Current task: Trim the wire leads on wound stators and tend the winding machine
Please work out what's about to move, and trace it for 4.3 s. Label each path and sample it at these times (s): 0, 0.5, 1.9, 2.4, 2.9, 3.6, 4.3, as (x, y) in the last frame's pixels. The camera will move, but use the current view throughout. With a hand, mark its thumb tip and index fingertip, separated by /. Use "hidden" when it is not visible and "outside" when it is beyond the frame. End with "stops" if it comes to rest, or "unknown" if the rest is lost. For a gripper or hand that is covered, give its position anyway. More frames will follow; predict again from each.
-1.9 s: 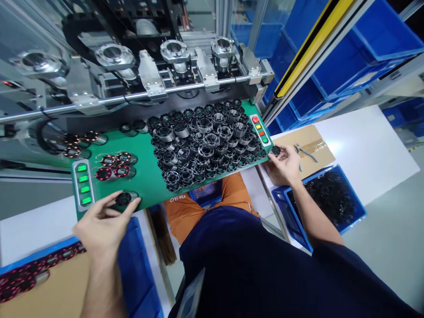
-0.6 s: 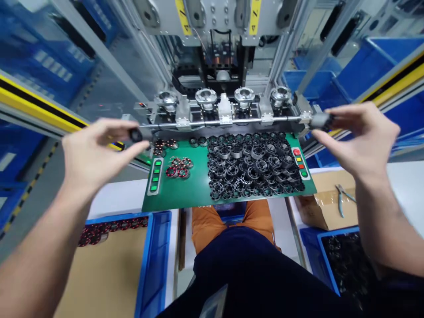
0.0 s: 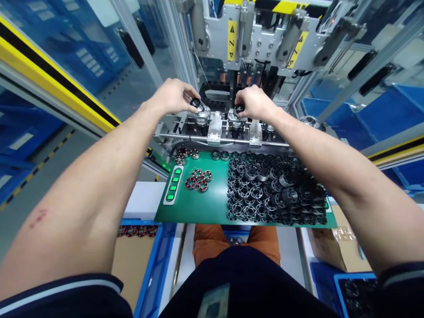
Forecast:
bare stator core with black insulator: (197, 104) (199, 106) (204, 114) stops
bare stator core with black insulator: hidden hidden (248, 167) (197, 213) (200, 214) (205, 215) (260, 135)
bare stator core with black insulator: hidden hidden (271, 168) (386, 225) (345, 222) (347, 224) (363, 145)
left hand: (199, 115)/(196, 99) (199, 111)/(194, 101) (254, 178)/(253, 159) (202, 219)/(196, 199) unknown
right hand: (240, 116)/(237, 106) (234, 115)/(239, 105) (271, 183)/(267, 165) (376, 236)/(380, 211) (333, 223)/(337, 215) (341, 226)/(345, 217) (355, 155)/(362, 140)

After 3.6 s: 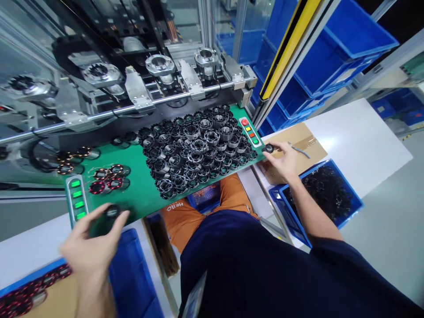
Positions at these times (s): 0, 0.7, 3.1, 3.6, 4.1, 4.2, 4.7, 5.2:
bare stator core with black insulator: (113, 213) (86, 79) (159, 62) stops
bare stator core with black insulator: (269, 148) (238, 50) (203, 56) (199, 57) (199, 58) stops
left hand: (125, 212)/(101, 197) (101, 89)/(80, 61) (135, 69)/(101, 27) (40, 98)/(20, 73) (39, 81)/(29, 56) (70, 75)/(50, 37) (107, 90)/(98, 62) (75, 86)/(38, 30)
right hand: (263, 152)/(268, 144) (237, 71)/(236, 48) (208, 66)/(207, 44) (208, 70)/(199, 48) (196, 61)/(193, 50) (174, 62)/(168, 45) (200, 67)/(194, 43) (210, 71)/(203, 49)

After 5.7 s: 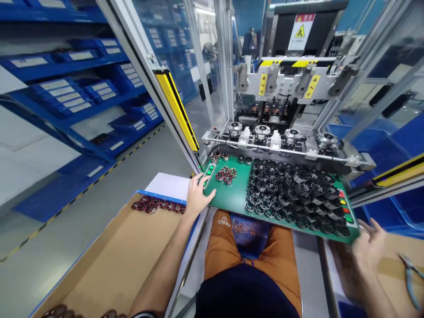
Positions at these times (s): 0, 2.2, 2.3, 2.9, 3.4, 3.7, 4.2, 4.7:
stator with red windings: (220, 177) (290, 246) (300, 243) (290, 249) (282, 260) (293, 264) (276, 267) (267, 258)
right hand: (365, 228)/(372, 211) (278, 247)/(275, 231) (281, 247)/(280, 231) (278, 247)/(278, 232) (273, 253)/(276, 238) (280, 255)/(283, 239) (271, 258)/(274, 238) (291, 248)/(292, 248)

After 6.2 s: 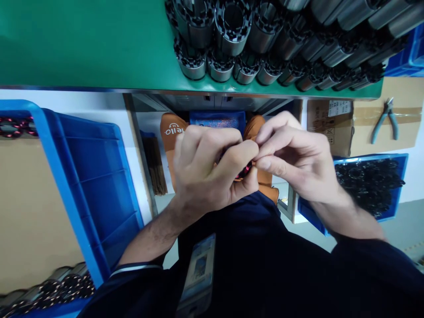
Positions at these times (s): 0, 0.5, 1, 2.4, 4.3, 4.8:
stator with red windings: (244, 168) (257, 168) (263, 168) (265, 176) (136, 27) (141, 33)
left hand: (260, 164)/(255, 152) (266, 182)/(258, 150) (269, 185)/(281, 181) (265, 188)/(286, 186) (143, 34)/(110, 8) outside
right hand: (255, 169)/(254, 160) (270, 168)/(272, 170) (288, 183)/(278, 183) (280, 187)/(286, 171) unknown

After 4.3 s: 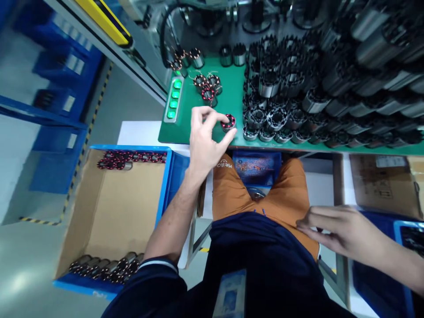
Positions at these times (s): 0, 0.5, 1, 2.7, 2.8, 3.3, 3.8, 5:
stator with red windings: (209, 95) (204, 107) (297, 189) (301, 187) (294, 194) (290, 189) (287, 185) (289, 194)
left hand: (231, 126)/(221, 119) (225, 118)/(210, 109) unknown

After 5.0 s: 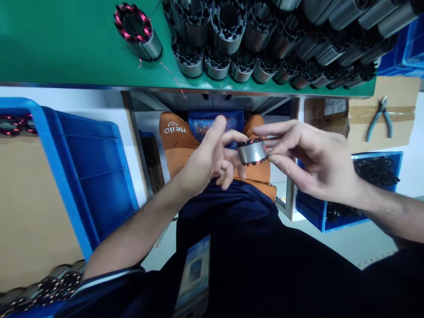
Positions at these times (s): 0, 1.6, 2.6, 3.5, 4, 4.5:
stator with red windings: (252, 152) (272, 170) (251, 154) (82, 6) stops
stator with copper windings: hidden hidden hidden outside outside (242, 144)
left hand: (250, 141)/(250, 149) (266, 172)/(283, 182) (251, 165)/(265, 162) outside outside (256, 160)/(230, 104)
right hand: (267, 167)/(268, 161) (278, 178)/(274, 181) (296, 175)/(293, 166) unknown

